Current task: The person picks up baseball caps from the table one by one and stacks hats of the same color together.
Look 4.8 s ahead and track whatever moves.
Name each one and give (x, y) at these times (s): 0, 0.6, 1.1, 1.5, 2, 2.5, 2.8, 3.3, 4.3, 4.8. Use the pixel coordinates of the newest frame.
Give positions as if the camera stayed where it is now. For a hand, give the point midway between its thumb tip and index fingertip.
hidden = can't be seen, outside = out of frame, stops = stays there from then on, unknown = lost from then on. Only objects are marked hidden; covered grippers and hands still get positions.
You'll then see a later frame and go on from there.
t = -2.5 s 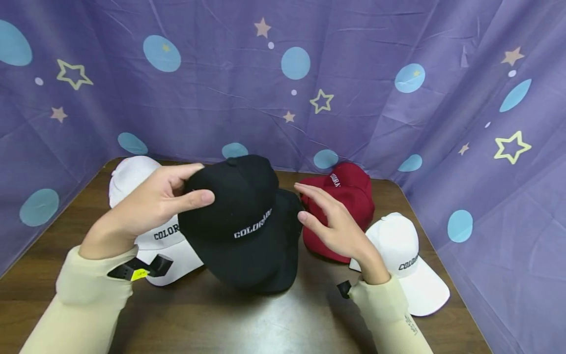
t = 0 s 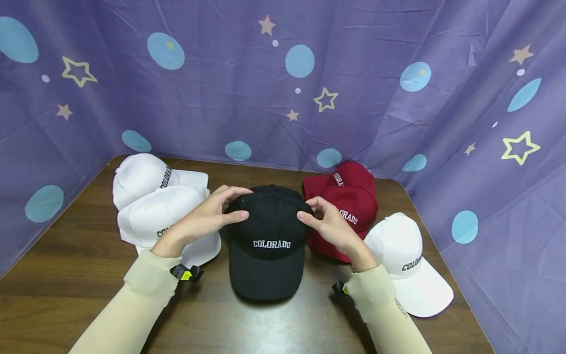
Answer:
black baseball cap: (268, 242) (266, 242) (266, 237) (265, 228) (265, 224) stops
white baseball cap: (164, 222) (164, 222) (164, 222) (164, 222) (164, 222) (164, 222) (164, 222) (164, 222) (169, 232) (169, 235)
left hand: (244, 203) (242, 204) (243, 201) (243, 192) (242, 188) (243, 188) (238, 187) (195, 179) (144, 199) (145, 203)
right hand: (293, 213) (293, 213) (294, 210) (293, 202) (292, 198) (294, 198) (292, 196) (286, 194) (254, 209) (251, 212)

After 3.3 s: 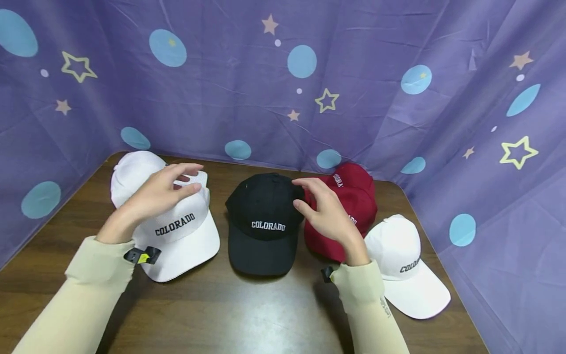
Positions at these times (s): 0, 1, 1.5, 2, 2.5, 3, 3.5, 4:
white baseball cap: (172, 231) (170, 231) (170, 234) (165, 241) (166, 248) (161, 252) (162, 244) (161, 242)
left hand: (195, 177) (143, 197) (144, 201) (143, 200) (146, 203) (147, 204) (149, 196) (152, 196)
right hand: (287, 194) (254, 209) (252, 211) (238, 218) (201, 209) (192, 216) (192, 212) (193, 211)

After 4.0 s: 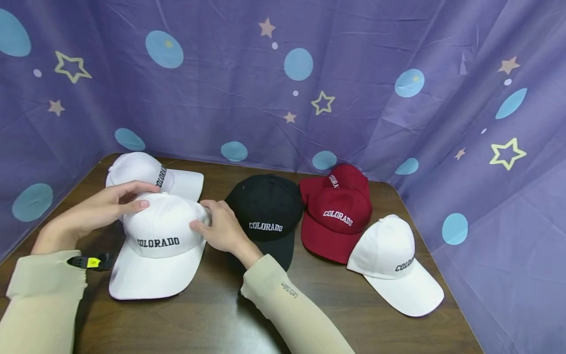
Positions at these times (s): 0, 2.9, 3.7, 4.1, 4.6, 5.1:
white baseball cap: (149, 173) (124, 154) (160, 162) (180, 201) (188, 237) (186, 259)
left hand: (148, 198) (92, 156) (109, 161) (132, 188) (144, 212) (145, 222)
right hand: (190, 213) (222, 202) (236, 190) (237, 188) (228, 195) (221, 221)

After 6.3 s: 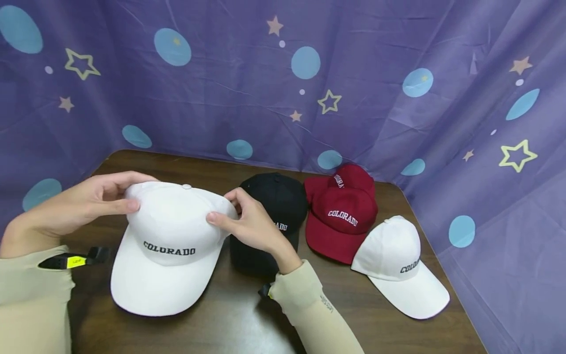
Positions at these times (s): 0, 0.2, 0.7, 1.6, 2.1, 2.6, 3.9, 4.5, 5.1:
white baseball cap: (172, 247) (163, 241) (161, 240) (163, 239) (164, 229) (163, 224) (167, 227) stops
left hand: (143, 195) (135, 189) (133, 192) (145, 198) (147, 190) (146, 185) (180, 184) (263, 221) (308, 251)
right hand: (209, 211) (199, 208) (190, 205) (194, 203) (194, 198) (195, 195) (313, 184) (393, 207) (394, 224)

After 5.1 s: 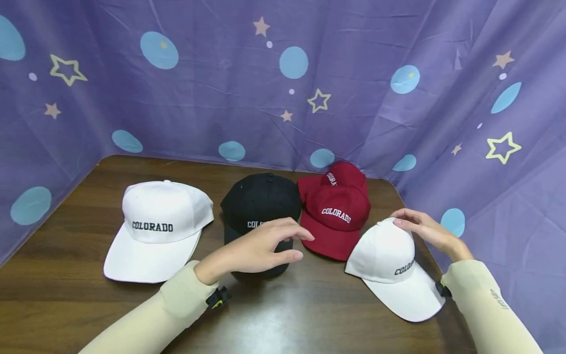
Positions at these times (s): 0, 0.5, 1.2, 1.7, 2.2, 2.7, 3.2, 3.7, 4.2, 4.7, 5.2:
white baseball cap: (394, 268) (393, 280) (377, 292) (347, 292) (322, 289) (299, 292) (277, 292) (224, 264) (164, 245) (145, 240) (146, 237)
left hand: (301, 249) (310, 259) (316, 255) (309, 265) (286, 265) (266, 261) (247, 253) (195, 214) (142, 191) (123, 189) (121, 188)
right hand: (386, 220) (390, 233) (377, 242) (354, 245) (336, 243) (326, 256) (309, 261) (262, 229) (206, 213) (183, 209) (179, 206)

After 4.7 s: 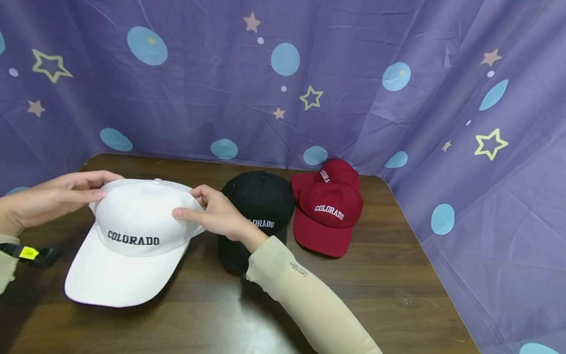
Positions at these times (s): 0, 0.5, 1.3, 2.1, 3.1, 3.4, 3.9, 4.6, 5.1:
white baseball cap: (134, 240) (135, 237) (137, 232) (138, 229) stops
left hand: (112, 189) (110, 188) (111, 188) (109, 187) (143, 158) (188, 166) (272, 189) (308, 205) (311, 209)
right hand: (174, 208) (170, 206) (171, 197) (175, 203) (317, 180) (348, 179) (357, 187) (353, 196) (350, 205)

